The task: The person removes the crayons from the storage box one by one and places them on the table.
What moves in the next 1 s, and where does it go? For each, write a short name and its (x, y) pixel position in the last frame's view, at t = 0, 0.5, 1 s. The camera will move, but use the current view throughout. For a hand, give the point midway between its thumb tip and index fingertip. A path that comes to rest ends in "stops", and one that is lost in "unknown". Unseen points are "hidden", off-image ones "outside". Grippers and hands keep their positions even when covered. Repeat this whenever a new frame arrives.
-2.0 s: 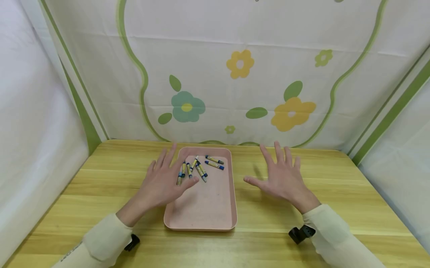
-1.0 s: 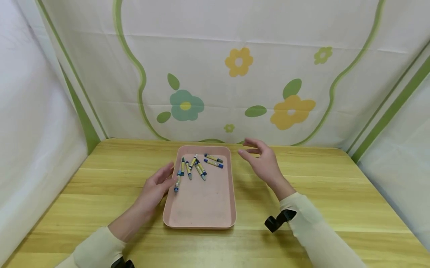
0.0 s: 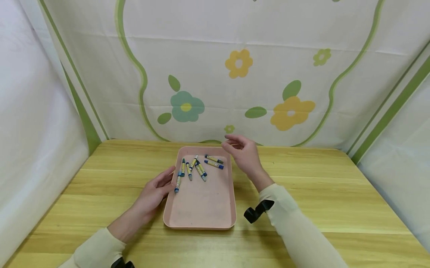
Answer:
right hand: (223, 140) (213, 141) (204, 143)

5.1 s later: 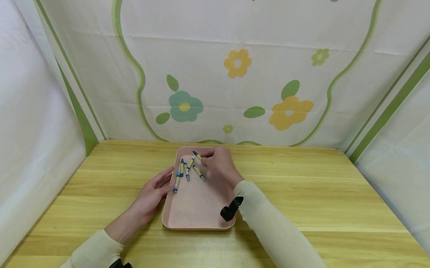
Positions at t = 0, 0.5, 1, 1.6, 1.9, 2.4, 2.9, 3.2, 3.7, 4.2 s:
dark green crayon with yellow wrapper: (200, 158) (205, 154) (212, 151) (227, 150) (236, 152) (246, 155) (247, 161) (246, 162) stops
right hand: (199, 160) (205, 155) (212, 153) (228, 152) (238, 153) (247, 157) (248, 162) (247, 164) (245, 164) (244, 163)

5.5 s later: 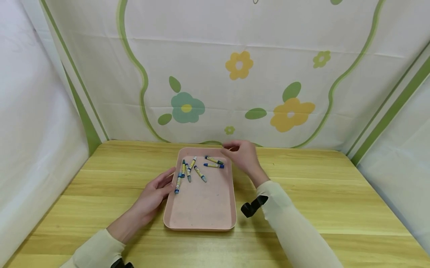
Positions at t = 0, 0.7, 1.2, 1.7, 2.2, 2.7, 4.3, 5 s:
blue crayon with yellow wrapper: (214, 165) (214, 165) (214, 165) (214, 165) (210, 164) (209, 166) (214, 160) (220, 157)
right hand: (221, 149) (207, 148) (206, 156) (205, 161) (206, 163) (207, 167) (207, 161) (215, 159)

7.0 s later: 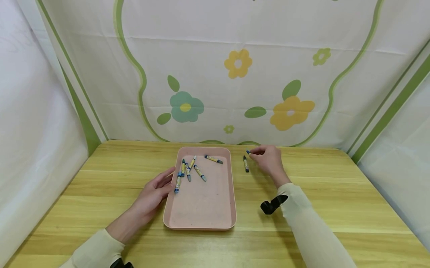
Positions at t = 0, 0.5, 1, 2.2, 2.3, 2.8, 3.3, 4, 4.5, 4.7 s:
right hand: (251, 155) (250, 158) (249, 159) (245, 151) (243, 150) (238, 145) (231, 143) (219, 141) (211, 142) (208, 142)

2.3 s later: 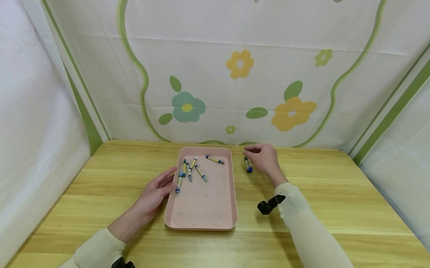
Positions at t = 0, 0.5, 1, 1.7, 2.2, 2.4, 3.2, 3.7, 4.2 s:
right hand: (245, 151) (239, 146) (232, 143) (220, 142) (212, 142) (210, 143) (200, 147) (197, 157) (196, 166)

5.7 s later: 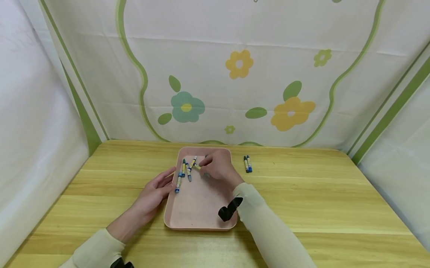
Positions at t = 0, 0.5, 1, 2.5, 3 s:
gray-blue crayon with yellow wrapper: (201, 169) (204, 164) (207, 160) (247, 158) (252, 157)
right hand: (198, 169) (201, 164) (205, 160) (246, 156) (252, 156)

